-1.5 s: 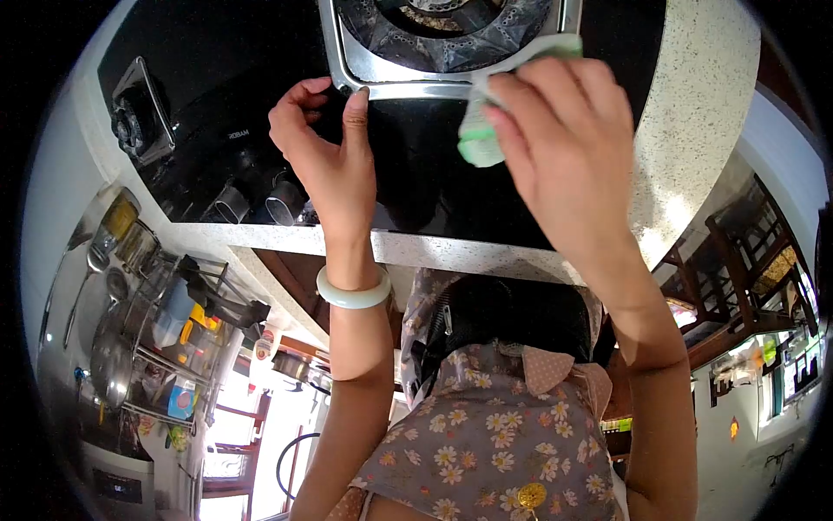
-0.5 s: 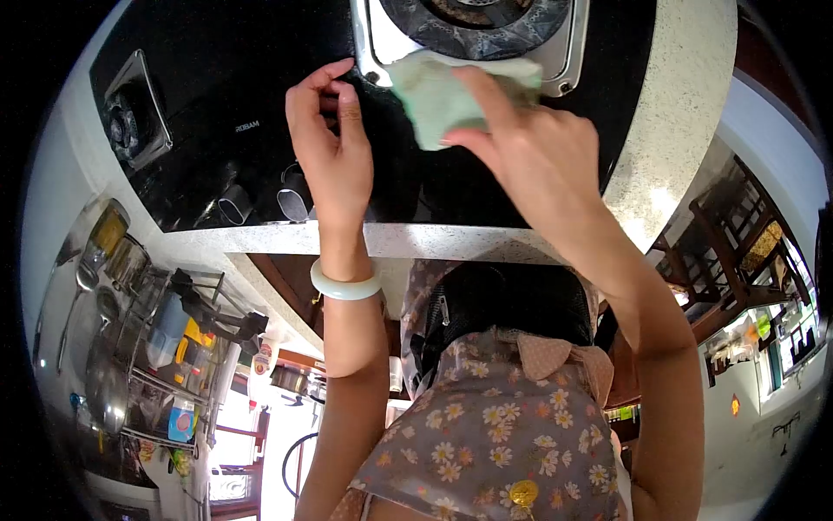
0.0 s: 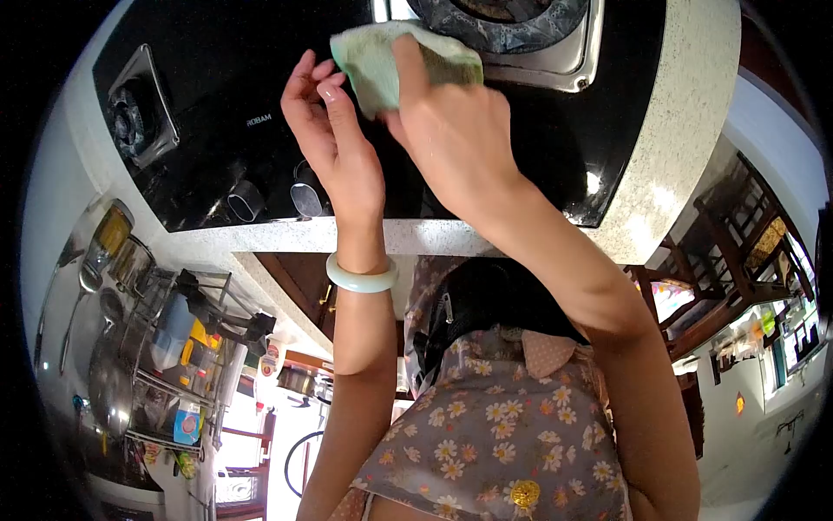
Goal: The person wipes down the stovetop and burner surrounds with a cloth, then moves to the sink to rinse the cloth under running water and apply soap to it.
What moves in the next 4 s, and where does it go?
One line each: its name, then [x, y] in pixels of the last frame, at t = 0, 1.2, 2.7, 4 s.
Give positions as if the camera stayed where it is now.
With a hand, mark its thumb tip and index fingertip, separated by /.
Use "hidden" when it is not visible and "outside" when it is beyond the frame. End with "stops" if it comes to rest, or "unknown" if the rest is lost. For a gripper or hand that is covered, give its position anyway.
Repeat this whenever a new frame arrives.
light green cleaning cloth: [397, 68] [480, 92] outside [597, 69]
right hand: [408, 107]/[412, 52] [499, 101]/[483, 70] outside [577, 106]/[572, 71]

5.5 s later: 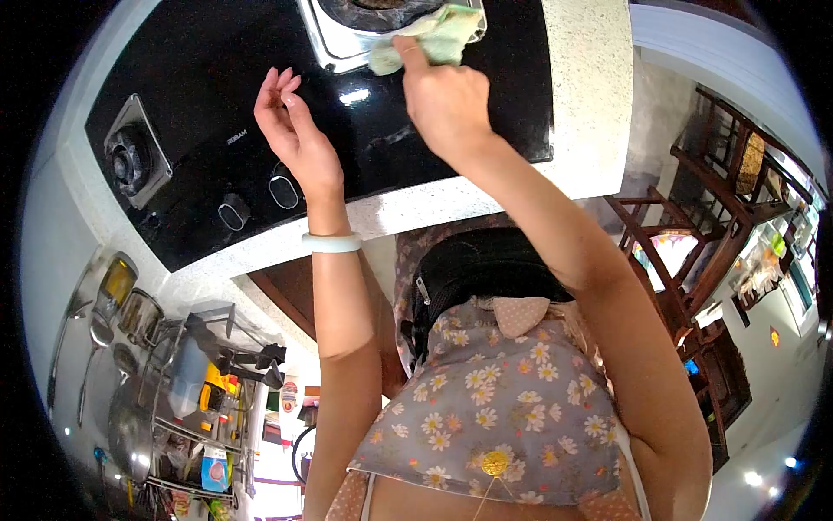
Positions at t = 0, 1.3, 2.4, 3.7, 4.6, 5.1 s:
light green cleaning cloth: [427, 39] [352, 45] [427, 67] [352, 94] [352, 81] [343, 94]
left hand: [290, 92]/[276, 72] [284, 98]/[273, 73] [281, 96]/[273, 72] [364, 108]/[351, 87] [328, 66]/[306, 62] [323, 69]/[299, 73]
right hand: [413, 75]/[404, 41] [350, 81]/[352, 58] [458, 77]/[526, 110] [390, 124]/[382, 101] [413, 119]/[404, 94] [423, 109]/[414, 89]

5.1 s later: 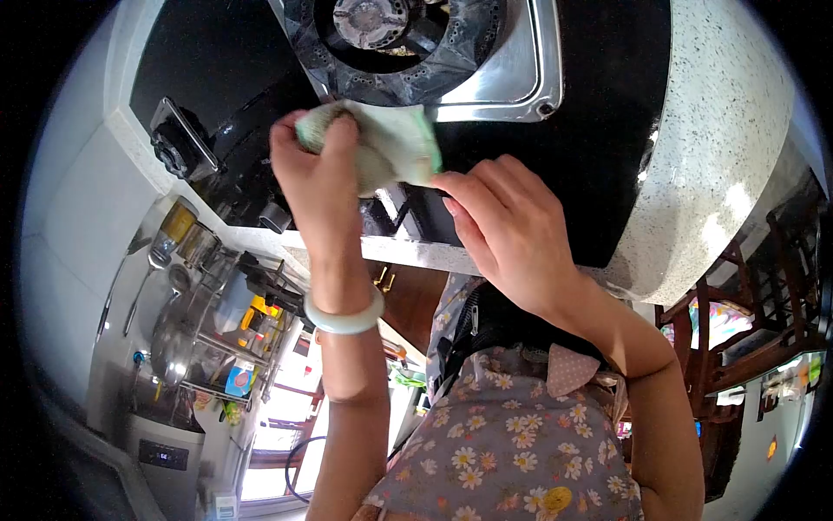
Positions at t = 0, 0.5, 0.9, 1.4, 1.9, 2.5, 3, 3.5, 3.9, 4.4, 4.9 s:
light green cleaning cloth: [371, 146] [366, 147] [355, 141] [330, 114] [270, 30] [256, 2] outside outside outside outside hidden
left hand: [342, 118]/[320, 113] [339, 109]/[314, 97] [331, 109]/[313, 105] [319, 78]/[294, 73] outside/[240, 3] outside unknown
right hand: [455, 201]/[445, 177] [461, 195]/[450, 172] [470, 201]/[461, 182] [464, 209]/[460, 190] [474, 211]/[467, 195] [493, 223]/[486, 205] [493, 221]/[486, 201] [500, 217]/[491, 194] [508, 224]/[504, 199] [509, 220]/[509, 198] [553, 208]/[546, 186]

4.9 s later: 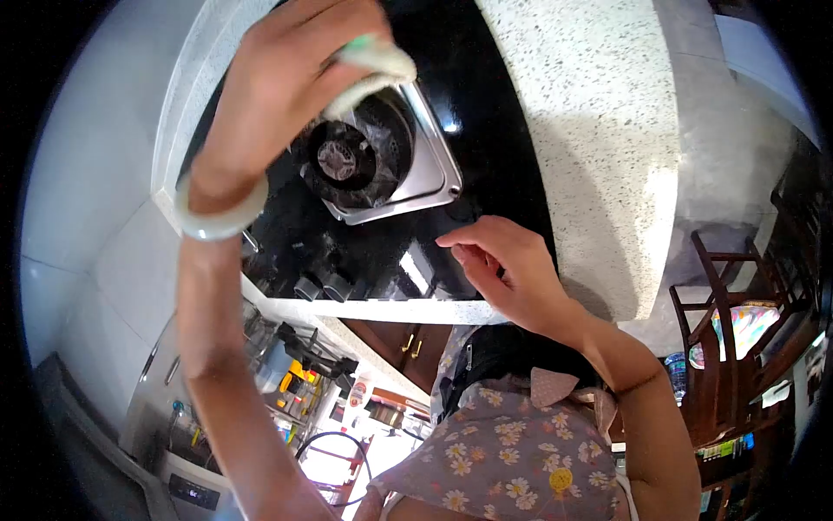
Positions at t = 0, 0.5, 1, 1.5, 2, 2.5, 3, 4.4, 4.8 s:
light green cleaning cloth: [371, 72] [423, 154] [375, 79] [326, 87] [379, 93] [376, 91] [361, 92] [282, 111] [289, 113]
left hand: [383, 65]/[379, 38] [406, 217]/[404, 206] [369, 232]/[350, 220] [358, 215]/[305, 196] [367, 212]/[308, 192] [370, 209]/[311, 192] stops
right hand: [461, 256]/[450, 243] [479, 155]/[447, 126] [399, 110]/[386, 98] [344, 79]/[341, 75] [401, 93]/[379, 90] [394, 93]/[389, 91] [370, 85]/[356, 79] [302, 101]/[298, 96] [309, 94]/[298, 93]

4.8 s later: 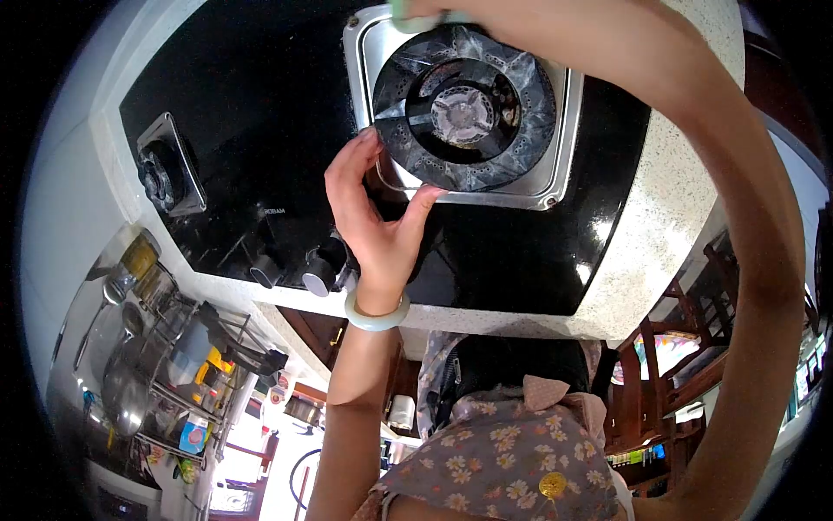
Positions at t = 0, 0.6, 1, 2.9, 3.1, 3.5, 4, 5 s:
light green cleaning cloth: [416, 17] [394, 28] [377, 36] [349, 19] [351, 36] [363, 18] outside hidden
left hand: [447, 185]/[369, 138] [426, 184]/[369, 138] [429, 184]/[371, 137] [425, 189]/[364, 138] [422, 189]/[365, 138] [421, 190]/[363, 140] [424, 189]/[369, 138] [412, 181]/[374, 142]
right hand: [471, 14]/[453, 2] [448, 18]/[441, 12] [397, 37]/[391, 26] outside [388, 17]/[380, 16] outside outside [639, 23]/[626, 7]

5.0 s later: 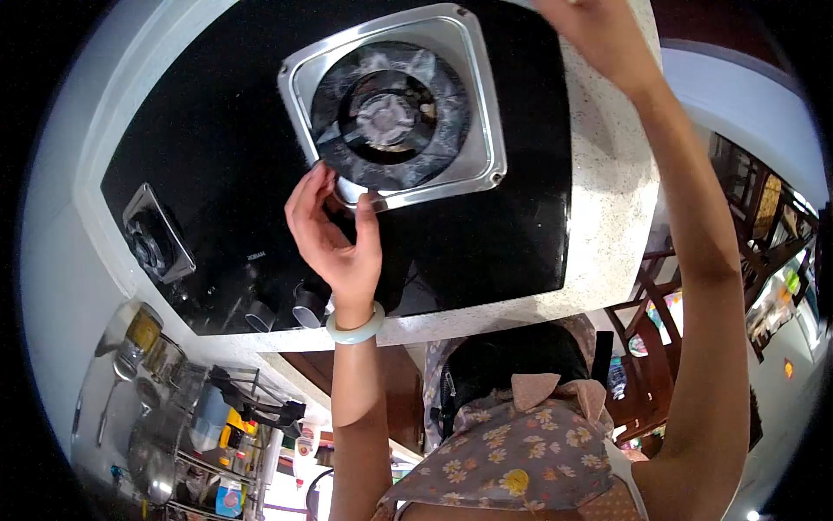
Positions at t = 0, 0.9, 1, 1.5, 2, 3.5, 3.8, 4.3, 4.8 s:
light green cleaning cloth: hidden hidden [465, 8] [449, 16] [481, 14] [537, 105] [525, 164] [545, 277] [500, 288]
left hand: [362, 195]/[319, 168] [361, 195]/[320, 175] [360, 195]/[320, 175] [362, 197]/[322, 176] [359, 198]/[320, 177] [354, 194]/[314, 178] [353, 191]/[316, 177] [350, 198]/[324, 182] [480, 280]/[478, 264]
right hand: outside outside outside [487, 39]/[461, 29] [509, 12]/[486, 6] [531, 157]/[515, 137] [509, 218]/[494, 202] [587, 257]/[557, 242] [516, 317]/[510, 293]

